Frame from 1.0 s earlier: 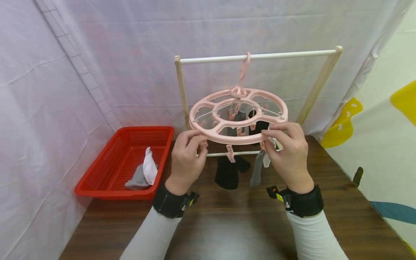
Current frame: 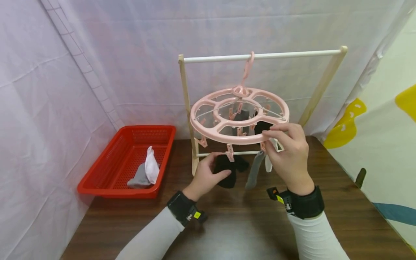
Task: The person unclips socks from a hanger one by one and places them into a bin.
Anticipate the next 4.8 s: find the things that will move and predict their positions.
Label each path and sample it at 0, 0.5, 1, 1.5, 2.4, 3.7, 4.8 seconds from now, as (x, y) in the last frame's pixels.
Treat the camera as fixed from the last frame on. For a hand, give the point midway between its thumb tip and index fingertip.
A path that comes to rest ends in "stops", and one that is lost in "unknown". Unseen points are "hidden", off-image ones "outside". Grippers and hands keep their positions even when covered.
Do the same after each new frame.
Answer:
black sock: (229, 170) (232, 176) (233, 178) (232, 178) (231, 178) stops
left hand: (226, 163) (232, 170) (233, 174) (233, 174) (232, 174) (232, 174) (231, 171)
right hand: (263, 135) (263, 135) (267, 136) (266, 144) (242, 162) (232, 155) (232, 151)

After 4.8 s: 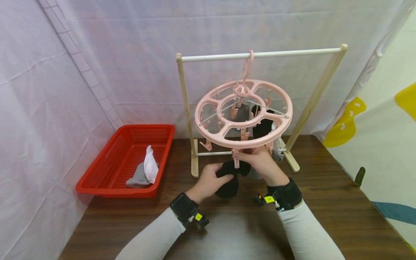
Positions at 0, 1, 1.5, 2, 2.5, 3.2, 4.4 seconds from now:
black sock: (229, 178) (205, 172) (181, 159) (151, 147) (144, 153) (149, 179) (149, 179)
left hand: (231, 171) (206, 168) (181, 155) (150, 143) (144, 148) (146, 152) (185, 147)

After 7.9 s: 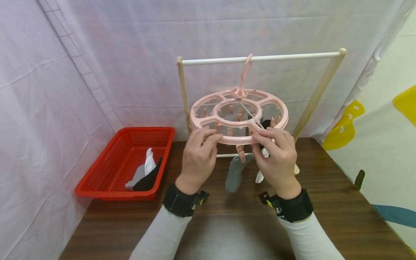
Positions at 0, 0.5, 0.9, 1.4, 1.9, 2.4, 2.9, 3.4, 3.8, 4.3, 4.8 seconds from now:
left hand: (215, 138) (216, 138) (215, 138) (210, 135) (207, 133) (209, 136) (211, 151) (224, 160) (228, 165) (229, 170) (229, 172)
right hand: (252, 138) (248, 139) (252, 138) (268, 131) (271, 131) (265, 134) (266, 134) (266, 133) (266, 133) (271, 135) (251, 158)

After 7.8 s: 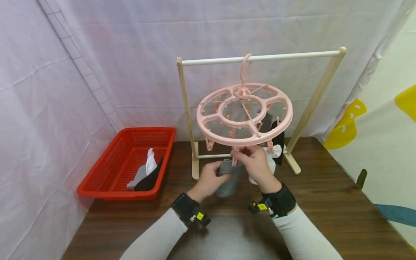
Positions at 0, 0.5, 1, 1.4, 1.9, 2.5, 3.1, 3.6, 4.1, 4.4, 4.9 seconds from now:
gray sock: (228, 178) (217, 178) (203, 179) (182, 169) (150, 155) (144, 167) (144, 178) stops
left hand: (229, 171) (217, 172) (204, 173) (184, 162) (151, 145) (146, 158) (143, 158) (150, 153) (184, 148) (207, 142) (220, 138)
right hand: (231, 151) (237, 146) (237, 145) (236, 146) (234, 148) (233, 149) (233, 150) (231, 151) stops

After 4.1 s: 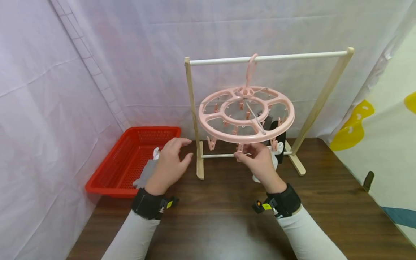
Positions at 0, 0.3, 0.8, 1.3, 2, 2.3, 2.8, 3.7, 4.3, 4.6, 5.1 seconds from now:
left hand: (190, 147) (212, 141) (225, 137) (221, 134) (215, 131) (213, 132) (216, 133) (218, 133) (214, 131) stops
right hand: (236, 150) (235, 150) (235, 151) (238, 150) (277, 127) (276, 128) (265, 133) (265, 132) (268, 132) (264, 134) (261, 134)

